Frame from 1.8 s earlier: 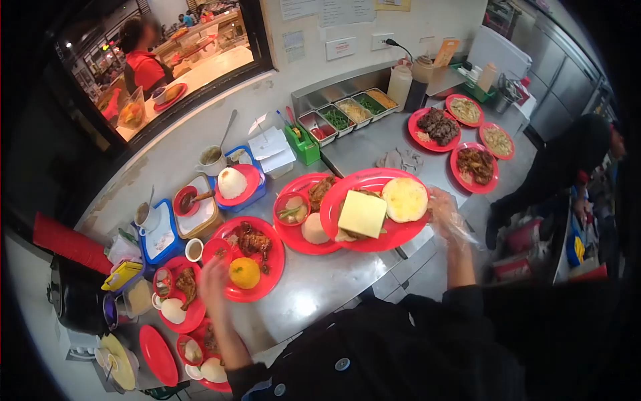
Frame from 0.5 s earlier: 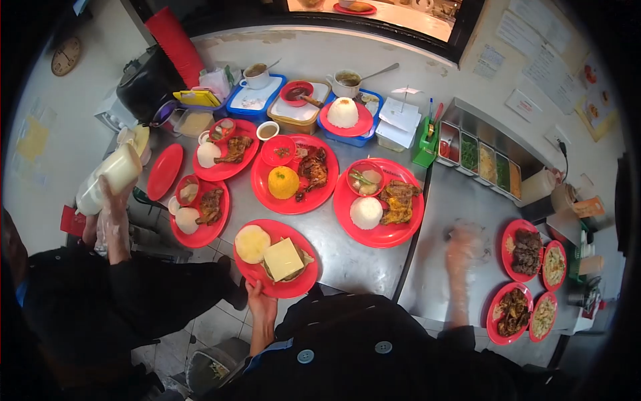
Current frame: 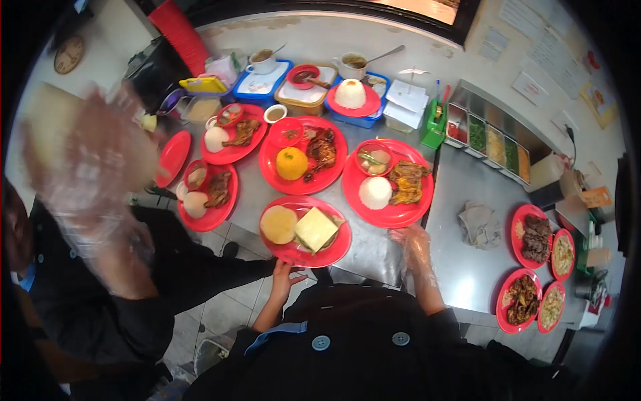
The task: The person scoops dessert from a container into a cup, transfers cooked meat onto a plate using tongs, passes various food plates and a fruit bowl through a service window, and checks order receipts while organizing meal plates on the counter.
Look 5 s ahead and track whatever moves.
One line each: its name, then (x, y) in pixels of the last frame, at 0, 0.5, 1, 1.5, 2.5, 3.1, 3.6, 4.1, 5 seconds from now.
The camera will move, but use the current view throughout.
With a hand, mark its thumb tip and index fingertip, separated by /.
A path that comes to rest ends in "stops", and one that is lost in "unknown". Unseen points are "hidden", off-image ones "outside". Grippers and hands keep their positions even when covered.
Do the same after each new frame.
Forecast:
red plate of grilled chicken pieces: (519, 301) (519, 301) (522, 303) (529, 299) (457, 25) outside (426, 3) stops
left hand: (289, 258)/(290, 252) (287, 205)/(293, 188) (504, 292)/(509, 278) (508, 291)/(510, 277) (422, 35)/(412, 22) outside outside (514, 150)/(510, 147) (481, 211)/(483, 202)
right hand: (406, 224)/(402, 220) (485, 288)/(480, 287) (530, 327)/(530, 321) (541, 324)/(543, 315) (541, 226)/(534, 211) (560, 240)/(556, 238) (552, 261)/(554, 260) (525, 258)/(517, 254) (516, 262)/(520, 259)

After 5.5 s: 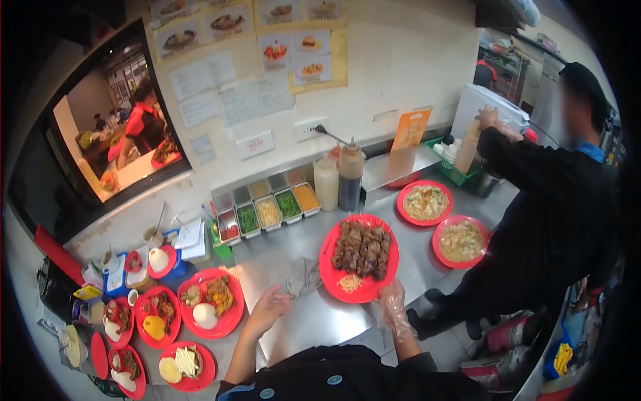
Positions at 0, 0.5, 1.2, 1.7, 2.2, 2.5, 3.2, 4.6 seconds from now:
red plate of meat skewers: (359, 258) (266, 249) (137, 167) stops
large red plate of noodles: (461, 242) (461, 242) (461, 242) (461, 242) (461, 242) (461, 242) (462, 242) (219, 260)
gray cleaning cloth: (302, 278) (297, 278) (287, 278) (277, 269) (280, 272) (299, 272) (312, 252) hidden
left hand: (285, 300)/(282, 286) (245, 291)/(228, 273) (119, 184)/(119, 176) (123, 175)/(124, 174) (126, 166)/(125, 163) (277, 259)/(274, 242) (313, 265)/(304, 245) (207, 298)/(193, 279)
right hand: (381, 285)/(383, 273) (297, 271)/(295, 249) (270, 274)/(268, 263) (266, 272)/(266, 263) (272, 274)/(270, 262) (333, 254)/(338, 249) (455, 260)/(460, 260) (273, 268)/(268, 254)

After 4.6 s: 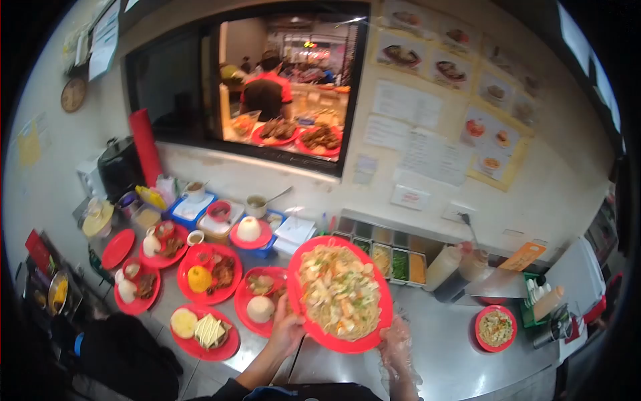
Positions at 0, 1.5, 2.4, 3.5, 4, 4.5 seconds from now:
large red plate of noodles: (340, 294) (294, 269) (294, 258) (289, 158) (293, 149) (293, 151)
white order slip with long handwritten list: hidden hidden hidden (341, 341) (340, 333) (333, 266)
left hand: (302, 317)/(295, 289) (247, 300)/(237, 270) (242, 284)/(236, 260) (275, 169)/(259, 163) (290, 153)/(273, 150) (319, 260)/(317, 254)

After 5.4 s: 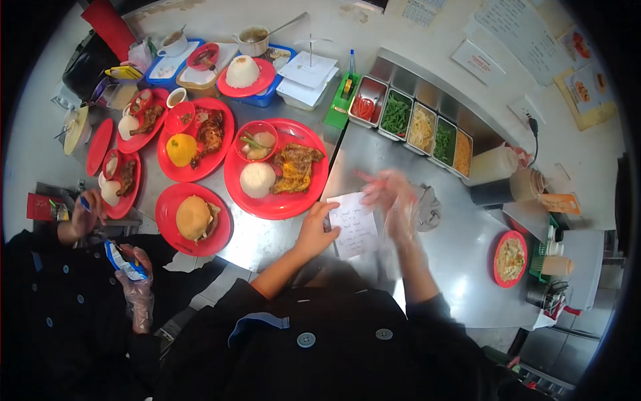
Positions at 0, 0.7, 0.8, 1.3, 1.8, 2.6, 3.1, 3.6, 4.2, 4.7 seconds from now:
white order slip with long handwritten list: (353, 225) (353, 226) (353, 227) (354, 227) (354, 227) (356, 179) (360, 64) (310, 27) (310, 66) (310, 66)
red pen: (369, 178) (387, 234) (381, 244) (381, 248) (372, 261) (411, 181) (407, 72) (346, 15) (360, 43) hidden
white order slip marked #10: hidden hidden hidden hidden hidden hidden (302, 40) (278, 20) (276, 66) (304, 41)
left hand: (336, 226)/(337, 204) (338, 231)/(338, 207) (338, 234)/(340, 209) (338, 236)/(342, 213) (336, 242)/(342, 214) (342, 176)/(345, 154) (298, 28)/(288, 26) (299, 13)/(297, 20) (272, 41)/(273, 44) (304, 22)/(307, 10)
right hand: (390, 176)/(383, 176) (374, 224)/(374, 226) (369, 231)/(370, 233) (367, 238)/(367, 239) (360, 245)/(362, 247) (391, 168)/(384, 165) (377, 59)/(378, 59) (324, 17)/(323, 24) (360, 45)/(363, 48) (362, 28)/(353, 38)

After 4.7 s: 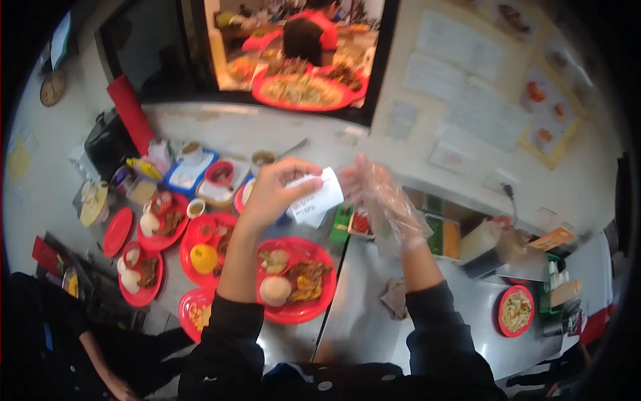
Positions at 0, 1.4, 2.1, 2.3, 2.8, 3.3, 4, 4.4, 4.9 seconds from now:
white order slip marked #10: (316, 195) (417, 266) (404, 272) (404, 278) (396, 292) (392, 292) (416, 305) (451, 285) hidden
left hand: (315, 180)/(315, 167) (398, 243)/(391, 221) (389, 248)/(386, 239) (360, 232)/(356, 230) (348, 216)/(335, 215) (340, 231)/(335, 230) (420, 267)/(420, 253) (438, 256)/(437, 251) (476, 276)/(484, 232)
right hand: (354, 171)/(349, 177) (432, 288)/(431, 262) (423, 265)/(424, 256) (414, 270)/(412, 268) (406, 282)/(405, 281) (403, 283)/(401, 280) (429, 294)/(426, 289) (463, 298)/(467, 279) unknown

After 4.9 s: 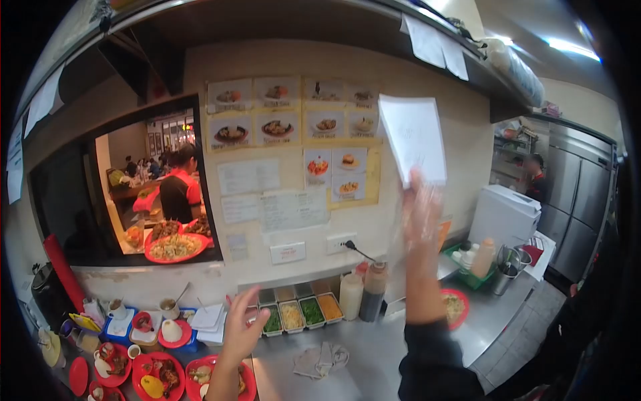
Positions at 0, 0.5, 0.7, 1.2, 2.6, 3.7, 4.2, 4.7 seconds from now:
red plate with cheeseburger: outside outside outside outside (164, 384) (266, 384) (274, 384) (292, 372)
small red plate of noodles: (451, 308) (451, 308) (451, 308) (451, 308) (451, 308) (440, 310) (435, 323) (435, 323)
gray cleaning cloth: (320, 360) (320, 360) (320, 360) (320, 360) (320, 360) (320, 360) (320, 360) (383, 319)
white order slip marked #10: (414, 140) (385, 18) hidden hidden hidden hidden hidden hidden
left hand: (267, 310)/(258, 286) (240, 348)/(235, 331) (230, 360)/(225, 345) outside outside (244, 399)/(239, 393) (254, 399)/(250, 393) (279, 389)/(277, 385)
right hand: (411, 171)/(416, 160) (398, 24)/(394, 23) (390, 6)/(385, 7) (303, 309)/(299, 308) (316, 360)/(316, 359) (432, 328)/(434, 330) (395, 352)/(401, 344) (386, 321)/(389, 315)

